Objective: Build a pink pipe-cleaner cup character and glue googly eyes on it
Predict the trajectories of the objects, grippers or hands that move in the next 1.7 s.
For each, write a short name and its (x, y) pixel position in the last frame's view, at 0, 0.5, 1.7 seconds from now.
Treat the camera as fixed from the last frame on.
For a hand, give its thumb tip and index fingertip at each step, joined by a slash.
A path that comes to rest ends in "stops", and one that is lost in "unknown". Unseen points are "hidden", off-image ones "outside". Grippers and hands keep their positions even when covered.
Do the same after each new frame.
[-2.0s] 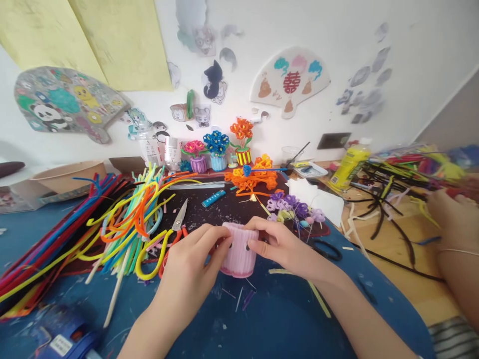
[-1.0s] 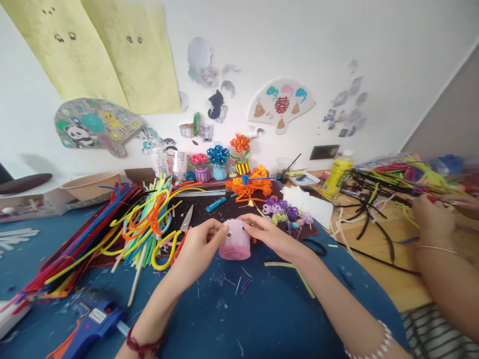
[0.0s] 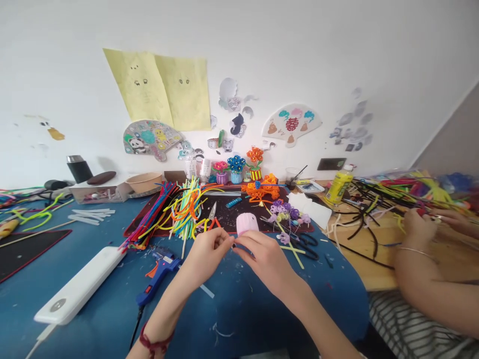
googly eye: (242, 232) (237, 247) (210, 249)
blue hot glue gun: (161, 269) (166, 267) (169, 317)
left hand: (236, 237)/(229, 249) (167, 275)/(154, 269) (157, 304)/(170, 322)
right hand: (236, 247)/(232, 250) (236, 247)/(236, 251) (211, 250)/(206, 253)

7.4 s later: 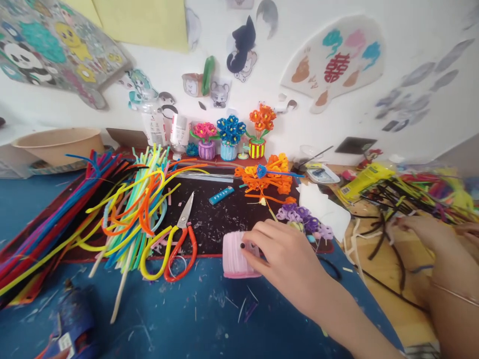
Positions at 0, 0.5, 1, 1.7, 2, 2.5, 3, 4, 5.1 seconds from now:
googly eye: (242, 245) (241, 246) (240, 247) (240, 256) stops
right hand: (246, 245)/(249, 252) (243, 245)/(249, 251) (245, 287)/(245, 228) (256, 283)/(245, 242) (253, 282)/(245, 239) (255, 283)/(247, 235) (255, 282)/(247, 235) (255, 282)/(251, 227) (253, 283)/(250, 229)

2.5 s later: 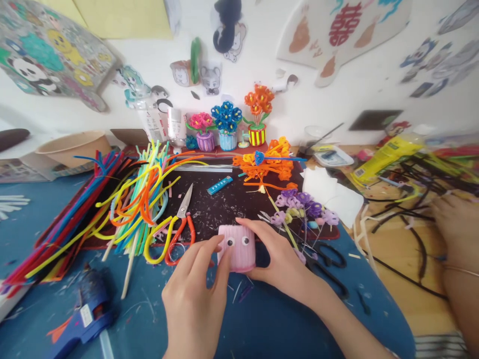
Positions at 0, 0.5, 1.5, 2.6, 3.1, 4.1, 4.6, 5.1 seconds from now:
googly eye: (245, 240) (245, 240) (245, 240) (245, 240) (245, 240) (242, 247) (212, 300) hidden
left hand: (224, 250)/(223, 242) (223, 265)/(230, 246) (218, 267)/(227, 245) (219, 268)/(228, 247) (221, 269)/(228, 246) (243, 257)/(239, 246) (207, 320)/(205, 299) unknown
right hand: (249, 268)/(237, 222) (249, 267)/(237, 222) (248, 267)/(241, 214) (247, 268)/(240, 217) (243, 269)/(240, 218) (242, 273)/(238, 226) (250, 277)/(258, 222) outside

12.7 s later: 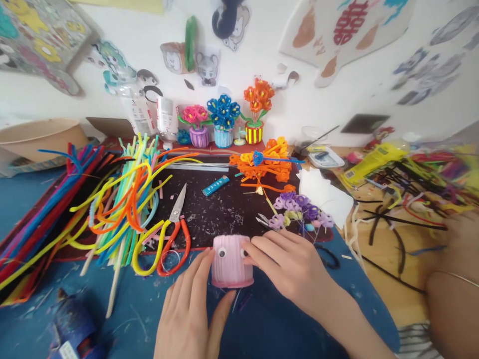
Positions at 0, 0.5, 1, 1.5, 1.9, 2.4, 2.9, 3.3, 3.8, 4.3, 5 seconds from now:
pink pipe-cleaner cup: (233, 261) (233, 261) (233, 261) (234, 261) (234, 260) (233, 264) (224, 281) (219, 291) (217, 292) (218, 296) (221, 283)
googly eye: (222, 253) (222, 253) (222, 253) (222, 253) (222, 253) (222, 256) (211, 280) (205, 294) (204, 297) (204, 300) (207, 286)
googly eye: (244, 253) (244, 252) (244, 253) (244, 254) (243, 255) (243, 256) (243, 284) (239, 300) (239, 302) (239, 304) (239, 288)
left hand: (225, 291)/(212, 257) (223, 290)/(215, 259) (219, 291)/(211, 260) (221, 292)/(217, 261) (220, 295)/(216, 263) (222, 280)/(212, 248) (232, 312)/(199, 255) (227, 328)/(193, 264) (227, 333)/(194, 266) (228, 338)/(195, 268) (231, 319)/(198, 258)
right hand: (248, 253)/(246, 247) (244, 253)/(245, 247) (261, 254)/(253, 246) (256, 263)/(244, 258) (259, 258)/(246, 253) (241, 281)/(240, 237) (261, 311)/(243, 233) (242, 327)/(225, 256) (234, 330)/(223, 258) (249, 322)/(225, 258) (246, 311)/(229, 251)

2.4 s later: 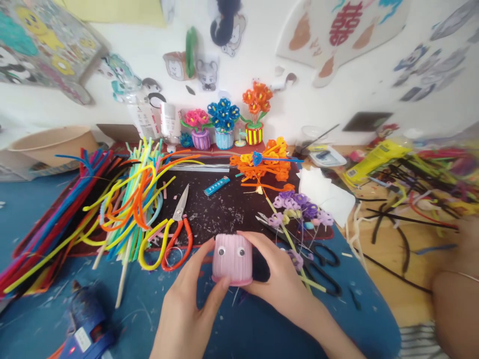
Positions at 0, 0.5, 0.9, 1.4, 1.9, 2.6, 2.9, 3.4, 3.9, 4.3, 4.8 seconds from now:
pink pipe-cleaner cup: (232, 259) (222, 274) (217, 283) (215, 284) (216, 287) (219, 275) (220, 271) (216, 297) (221, 262) (220, 244) (219, 240)
googly eye: (222, 251) (209, 271) (203, 284) (202, 287) (203, 289) (205, 277) (208, 271) (200, 304) (206, 265) (209, 243) (209, 238)
googly eye: (241, 251) (238, 275) (235, 290) (234, 291) (234, 293) (235, 279) (236, 277) (236, 273) (236, 269) (236, 253) (236, 238)
left hand: (221, 274)/(212, 244) (228, 301)/(199, 250) (223, 315)/(194, 257) (223, 319)/(195, 260) (224, 323)/(195, 261) (227, 307)/(199, 253) (226, 302)/(198, 248) (223, 351)/(191, 270) (225, 299)/(201, 240) (224, 268)/(201, 226) (223, 261)/(201, 222)
right hand: (240, 276)/(239, 234) (252, 297)/(240, 229) (234, 310)/(222, 249) (227, 313)/(221, 251) (241, 306)/(222, 251) (239, 297)/(226, 245) (237, 292)/(224, 245) (235, 354)/(222, 268) (258, 290)/(228, 239) (231, 258)/(226, 218) (229, 253)/(224, 212)

